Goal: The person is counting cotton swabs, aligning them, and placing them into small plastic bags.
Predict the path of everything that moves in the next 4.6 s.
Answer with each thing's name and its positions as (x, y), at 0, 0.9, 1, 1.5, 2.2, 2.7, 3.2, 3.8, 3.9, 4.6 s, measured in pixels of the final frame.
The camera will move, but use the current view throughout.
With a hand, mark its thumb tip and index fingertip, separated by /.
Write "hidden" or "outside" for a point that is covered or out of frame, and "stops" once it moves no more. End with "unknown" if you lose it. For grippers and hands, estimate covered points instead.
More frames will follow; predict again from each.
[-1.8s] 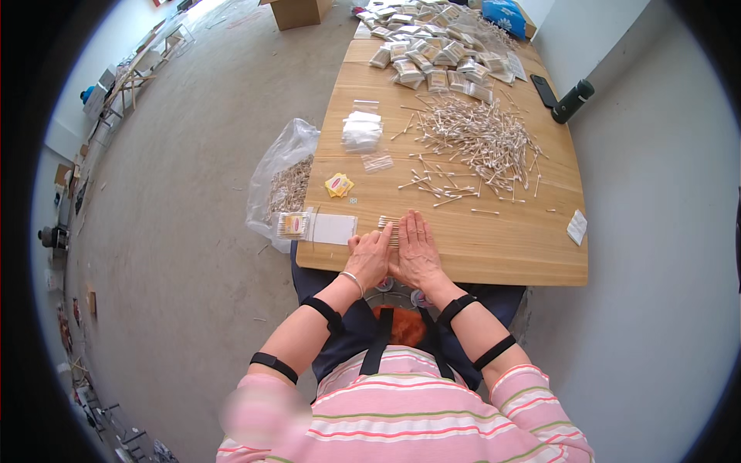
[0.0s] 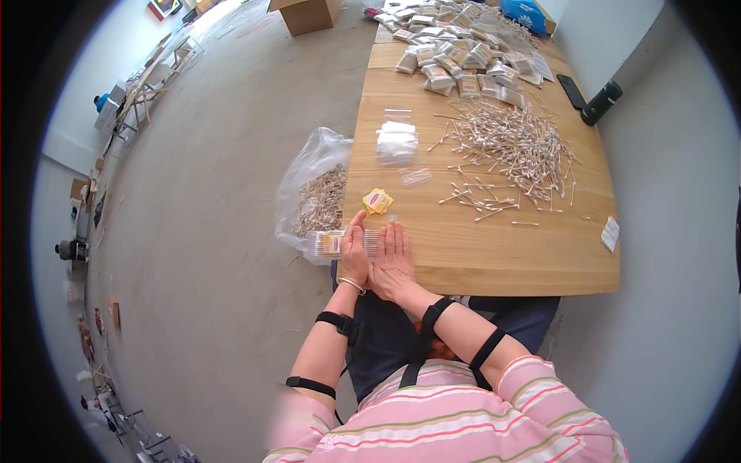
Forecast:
small labeled plastic bag of cotton swabs: (329, 243) (341, 245) (343, 245) (344, 245) (338, 241) (327, 243) stops
small bunch of cotton swabs: (479, 198) (479, 198) (479, 198) (479, 198) (479, 198) (479, 196) (462, 239) (451, 241) stops
left hand: (355, 224)/(363, 212) (324, 232)/(322, 221) (326, 230)/(332, 221) (326, 229)/(335, 221) (324, 228)/(335, 221) (366, 229)/(359, 208) (440, 242)/(444, 225) (438, 250)/(438, 245) (439, 250)/(438, 245) (442, 249)/(431, 226)

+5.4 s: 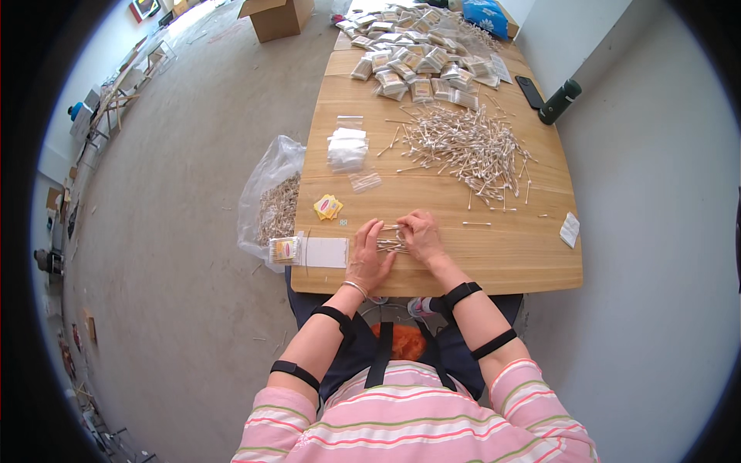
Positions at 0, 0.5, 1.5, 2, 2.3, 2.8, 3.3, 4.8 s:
left hand: (392, 252)/(383, 224) (393, 251)/(383, 225) (387, 241)/(393, 228) (377, 236)/(376, 233) (397, 316)/(397, 314) (372, 249)/(368, 244) (362, 231)/(358, 234) (388, 265)/(383, 244)
right hand: (405, 226)/(404, 223) (424, 239)/(428, 233) (405, 247)/(408, 244) (406, 241)/(407, 237) (411, 244)/(409, 238) (400, 259)/(397, 247) (395, 258)/(393, 244) (415, 247)/(415, 242)

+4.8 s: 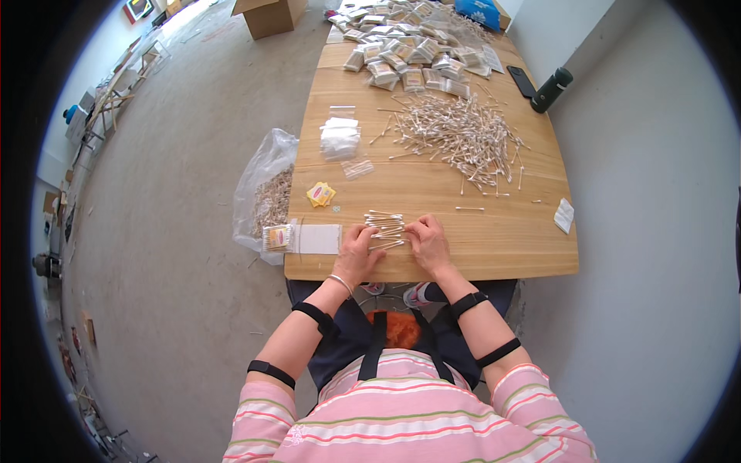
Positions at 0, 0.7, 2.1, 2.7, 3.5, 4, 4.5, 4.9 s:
left hand: (382, 252)/(377, 231) (383, 224)/(382, 218) (357, 231)/(362, 226) (352, 248)/(352, 250) (360, 229)/(361, 226) (376, 288)/(378, 283) (355, 219)/(353, 201) (360, 215)/(362, 202)
right hand: (409, 233)/(409, 228) (398, 229)/(400, 228) (382, 252)/(381, 230) (380, 252)/(380, 229) (380, 251)/(380, 230) (383, 248)/(385, 219) (394, 234)/(403, 205) (396, 233)/(399, 228)

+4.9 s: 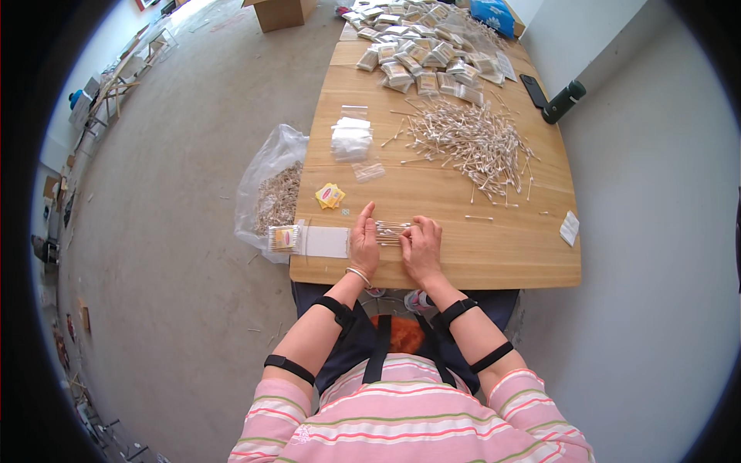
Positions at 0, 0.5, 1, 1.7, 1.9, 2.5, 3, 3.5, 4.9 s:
left hand: (368, 218)/(370, 204) (385, 231)/(377, 209) (398, 248)/(395, 224) (369, 228)/(369, 211) (365, 228)/(368, 212) (360, 218)/(361, 203) (360, 214)/(365, 202) (364, 210)/(371, 198) (361, 220)/(372, 209)
right hand: (403, 238)/(406, 233) (408, 240)/(409, 233) (436, 244)/(426, 228) (384, 270)/(397, 230) (379, 281)/(397, 237) (398, 240)/(409, 211) (388, 247)/(404, 210) (407, 224)/(419, 202) (375, 258)/(392, 223)

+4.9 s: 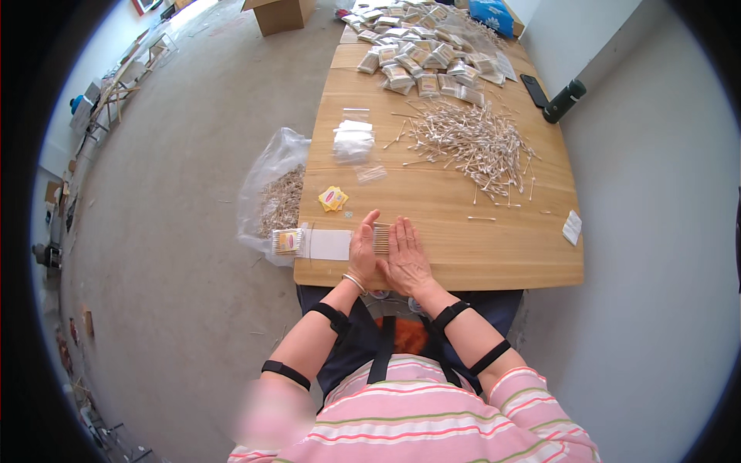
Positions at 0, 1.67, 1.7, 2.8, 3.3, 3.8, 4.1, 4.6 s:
left hand: (364, 223)/(374, 212) (392, 278)/(381, 251) (392, 277)/(381, 251) (387, 263)/(379, 238) (384, 261)/(380, 239) (382, 259)/(379, 234) stops

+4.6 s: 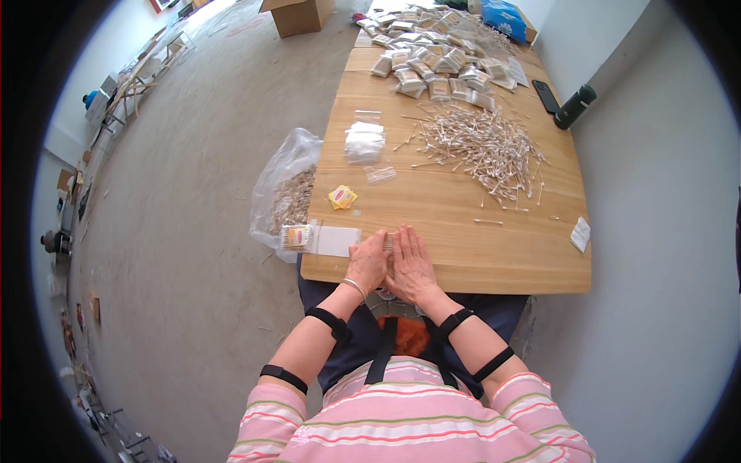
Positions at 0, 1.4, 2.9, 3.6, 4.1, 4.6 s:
left hand: (386, 255)/(384, 232) (295, 227)/(298, 217) (293, 223)/(304, 218) (313, 233)/(316, 235) (312, 230)/(315, 227) (308, 235)/(312, 236)

